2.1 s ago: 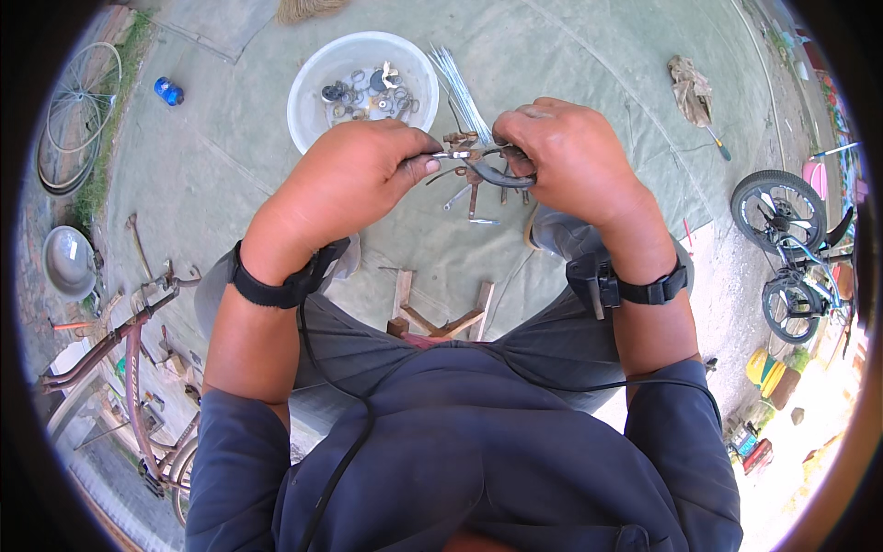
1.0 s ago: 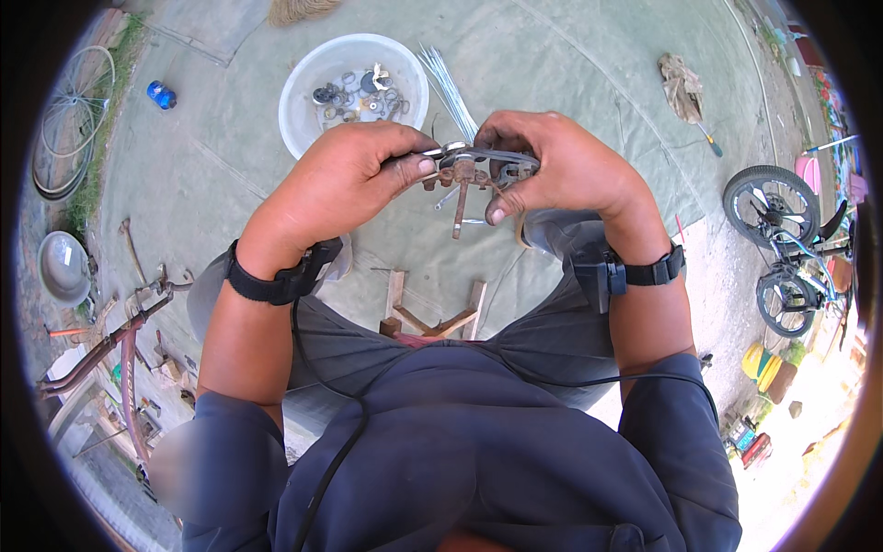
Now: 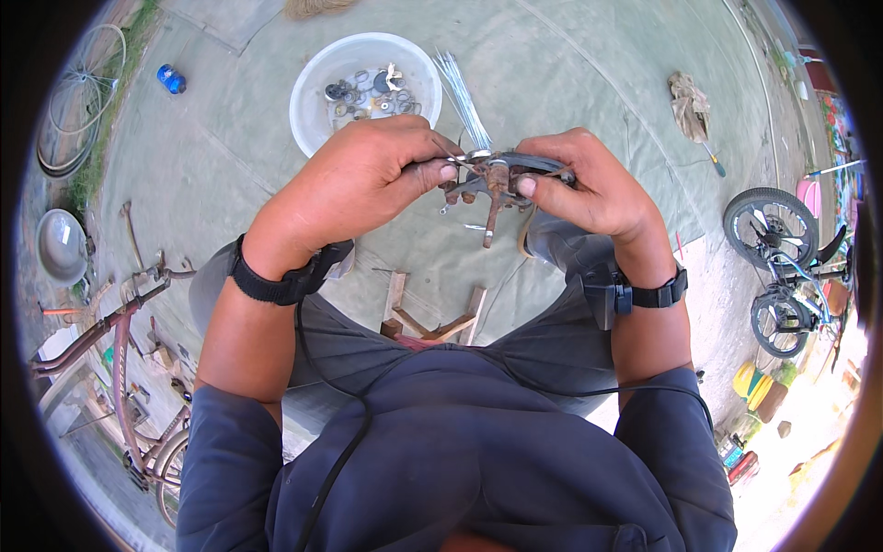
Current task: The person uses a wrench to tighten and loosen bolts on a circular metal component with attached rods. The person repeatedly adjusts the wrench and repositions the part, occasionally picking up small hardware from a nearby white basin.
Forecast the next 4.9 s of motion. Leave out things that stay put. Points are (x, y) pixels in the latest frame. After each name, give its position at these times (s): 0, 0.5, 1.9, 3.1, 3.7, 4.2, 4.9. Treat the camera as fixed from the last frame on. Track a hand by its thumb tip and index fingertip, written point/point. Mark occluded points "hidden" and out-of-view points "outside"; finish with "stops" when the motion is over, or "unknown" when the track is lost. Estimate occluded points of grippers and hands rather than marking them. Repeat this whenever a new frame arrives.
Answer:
rusty bicycle brake caliper: (502, 172) (507, 176) (551, 177) (586, 150) (548, 180) (541, 159) (534, 151)
silver open-end wrench: (453, 160) (454, 162) (481, 178) (505, 139) (490, 176) (494, 160) (492, 160)
left hand: (440, 173)/(446, 161) (444, 172)/(441, 165) (469, 192)/(476, 168) (489, 149)/(508, 136) (471, 178)/(486, 179) (479, 159)/(487, 158) (475, 141)/(497, 162)
right hand: (520, 187)/(520, 186) (526, 172)/(506, 179) (579, 121)/(547, 149) (616, 94)/(573, 130) (575, 127)/(551, 144) (568, 106)/(557, 138) (587, 82)/(559, 134)

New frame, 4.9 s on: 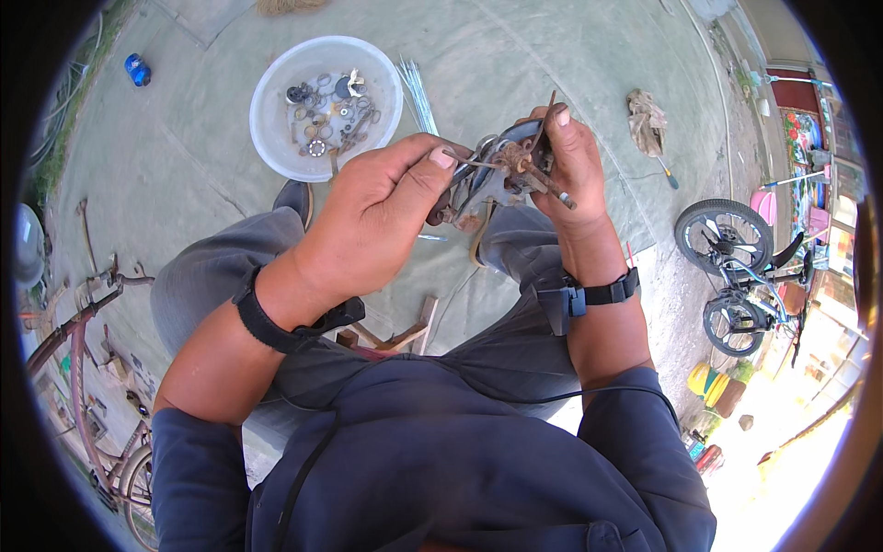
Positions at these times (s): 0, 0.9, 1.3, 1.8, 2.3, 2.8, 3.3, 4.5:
rusty bicycle brake caliper: (502, 166) (482, 131) (474, 128) (457, 117) (451, 112) (462, 106) (488, 97) (484, 96)
silver open-end wrench: (462, 172) (434, 194) (436, 181) (423, 169) (425, 167) (428, 162) hidden (405, 99)
left hand: (448, 154)/(465, 175) (474, 184)/(463, 135) (480, 179)/(460, 136) (479, 170)/(451, 132) (474, 159)/(455, 106) (473, 176)/(460, 129) (426, 133)/(436, 125) (414, 96)/(424, 94)
right hand: (559, 101)/(525, 149) (538, 97)/(507, 144) (532, 98)/(500, 148) (520, 102)/(489, 142) (510, 100)/(479, 139) (523, 84)/(499, 136) (557, 75)/(528, 127) (556, 75)/(527, 128)

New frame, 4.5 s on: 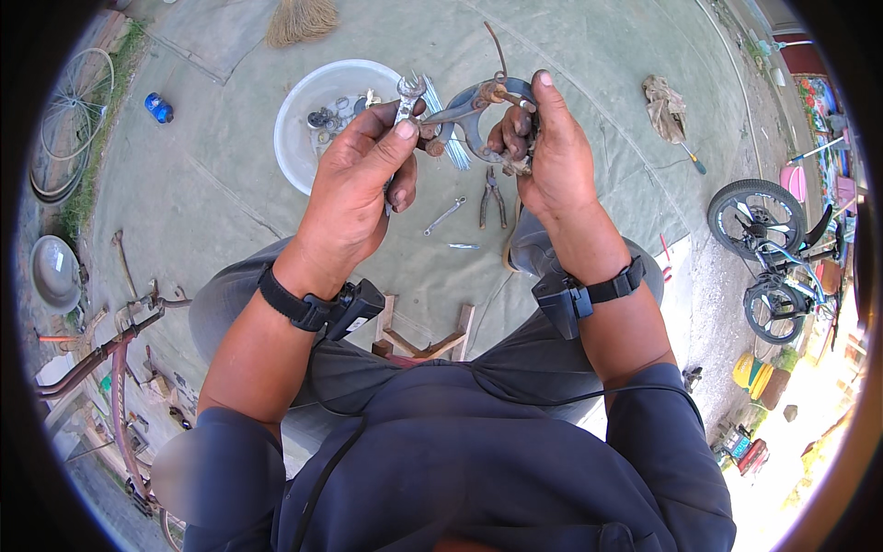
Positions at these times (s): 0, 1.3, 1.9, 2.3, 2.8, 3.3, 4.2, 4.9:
rusty bicycle brake caliper: (477, 105) (467, 100) (469, 100) (474, 93) (441, 112) (443, 114) (456, 99) (463, 93)
silver open-end wrench: (403, 119) (391, 120) (394, 123) (399, 129) (407, 151) (411, 153) (417, 157) (398, 148)
left hand: (407, 116)/(422, 111) (417, 124)/(417, 106) (419, 122)/(418, 111) (429, 132)/(424, 118) (442, 139)/(442, 137) (438, 137)/(446, 141) (470, 175)/(441, 142) (443, 162)/(420, 131)
right hand: (546, 73)/(527, 130) (521, 85)/(501, 126) (525, 82)/(502, 121) (529, 86)/(497, 122) (488, 101)/(457, 122) (488, 98)/(474, 136) (512, 86)/(485, 118) (522, 80)/(500, 125)

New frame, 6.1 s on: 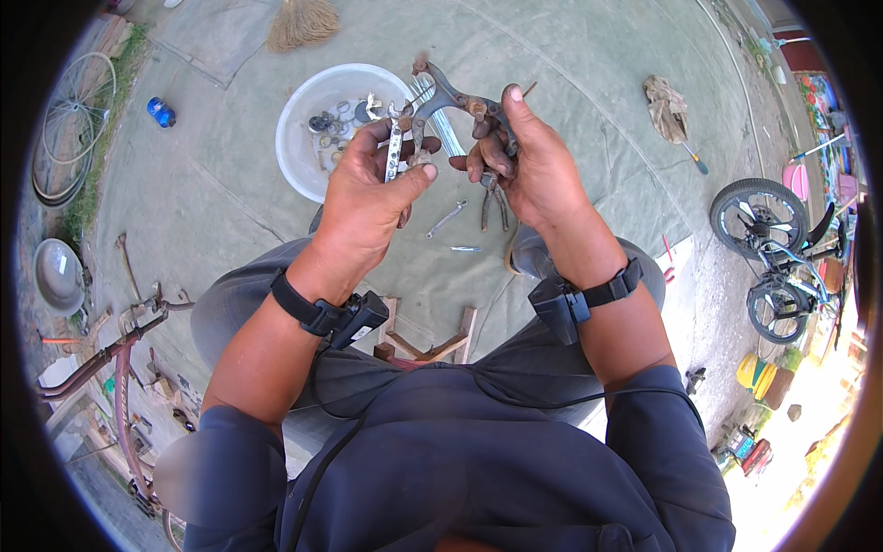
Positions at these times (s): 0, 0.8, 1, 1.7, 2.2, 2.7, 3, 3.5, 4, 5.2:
rusty bicycle brake caliper: (465, 108) (476, 111) (476, 110) (466, 120) (455, 135) (451, 150) (445, 152) (441, 152) (443, 147) (433, 135)
silver open-end wrench: (395, 149) (407, 155) (389, 126) (408, 132) (377, 117) (388, 129) (376, 133) (373, 133) (375, 122) (354, 109)
left hand: (433, 166)/(410, 129) (447, 172)/(423, 137) (402, 128)/(405, 126) (415, 141)/(414, 136) (409, 122)/(401, 99) (416, 132)/(406, 101) (414, 137)/(396, 112) (412, 131)/(391, 116) (415, 127)/(398, 103) (388, 111)/(378, 90)
right hand: (518, 85)/(476, 129) (519, 98)/(491, 134) (521, 94)/(498, 131) (504, 101)/(494, 139) (496, 116)/(480, 148) (490, 117)/(469, 160) (483, 119)/(461, 164) (476, 116)/(453, 158) (480, 110)/(458, 154) (460, 141)/(448, 144)

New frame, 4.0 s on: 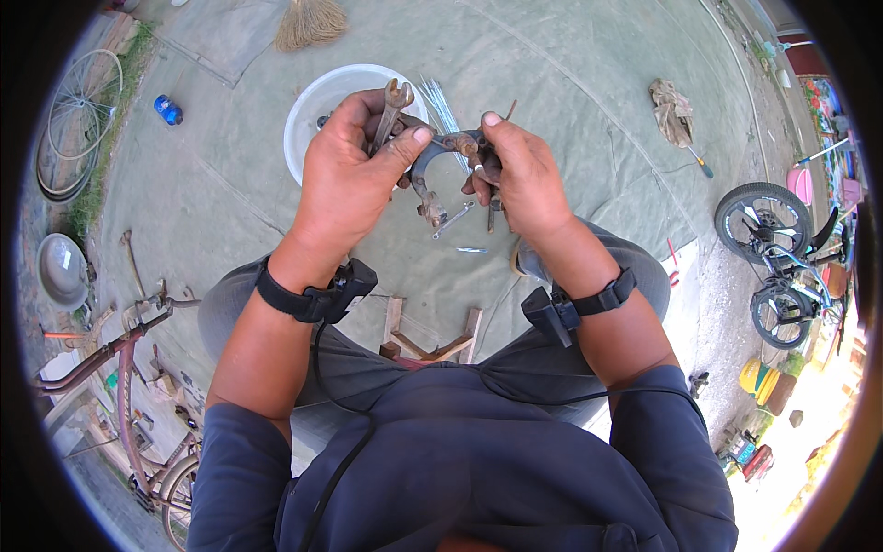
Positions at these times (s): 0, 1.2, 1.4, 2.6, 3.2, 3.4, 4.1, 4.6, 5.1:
rusty bicycle brake caliper: (453, 148) (443, 135) (454, 109) (465, 98) (469, 116) (479, 117) (457, 133) (478, 133) (510, 118)
silver open-end wrench: (386, 121) (365, 108) (375, 120) (401, 134) (416, 137) (387, 123) (409, 144) (438, 122) (433, 131)
left hand: (425, 127)/(408, 104) (399, 111)/(389, 91) (409, 120)/(397, 112) (432, 139)/(430, 144) (420, 149)/(416, 125) (401, 133)/(393, 112) (434, 139)/(444, 135) (452, 133)/(470, 128) (434, 147)/(437, 117)
right hand: (489, 111)/(467, 155) (470, 142)/(458, 145) (494, 114)/(464, 124) (513, 100)/(485, 124) (517, 99)/(502, 130) (535, 95)/(518, 131) (498, 106)/(475, 129) (482, 142)/(462, 114) (565, 111)/(455, 122)

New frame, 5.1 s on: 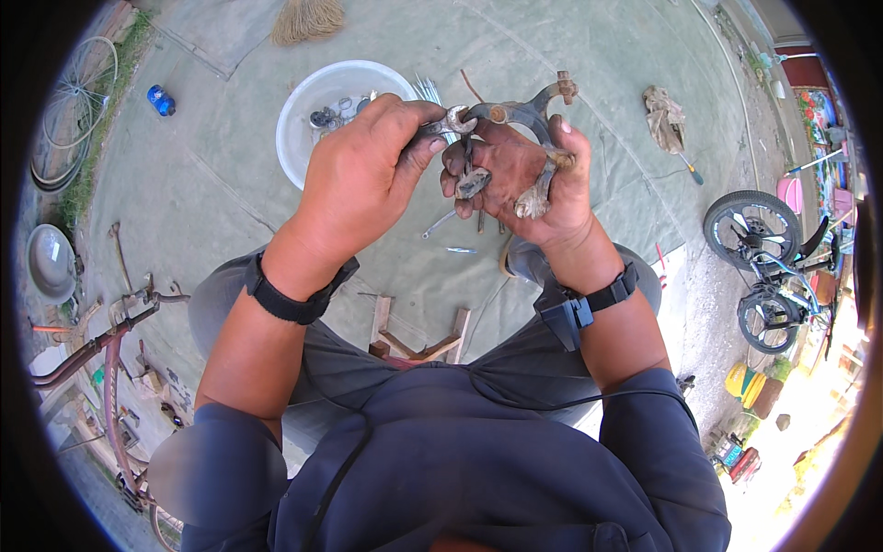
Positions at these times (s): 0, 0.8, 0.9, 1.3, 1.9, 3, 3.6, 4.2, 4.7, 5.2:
rusty bicycle brake caliper: (510, 119) (503, 132) (503, 137) (493, 144) (485, 138) (473, 131) (472, 132) (470, 130) (468, 129) (487, 113)
silver open-end wrench: (433, 128) (439, 137) (439, 141) (440, 150) (426, 133) (431, 136) (433, 136) (432, 140) (429, 140) (437, 139)
left hand: (434, 145)/(438, 114) (412, 143)/(447, 116) (409, 145)/(445, 119) (424, 160)/(447, 135) (425, 146)/(433, 121) (432, 145)/(432, 127) (437, 147)/(431, 126) (441, 148)/(423, 142) (439, 147)/(434, 145) (440, 150)/(434, 143)
right hand: (566, 114)/(454, 121) (557, 110)/(430, 165) (552, 111)/(430, 168) (539, 117)/(427, 177) (471, 200)/(423, 162) (440, 188)/(430, 149) (430, 185)/(435, 136) (425, 179)/(437, 123) (451, 186)/(441, 135) (487, 152)/(463, 117)

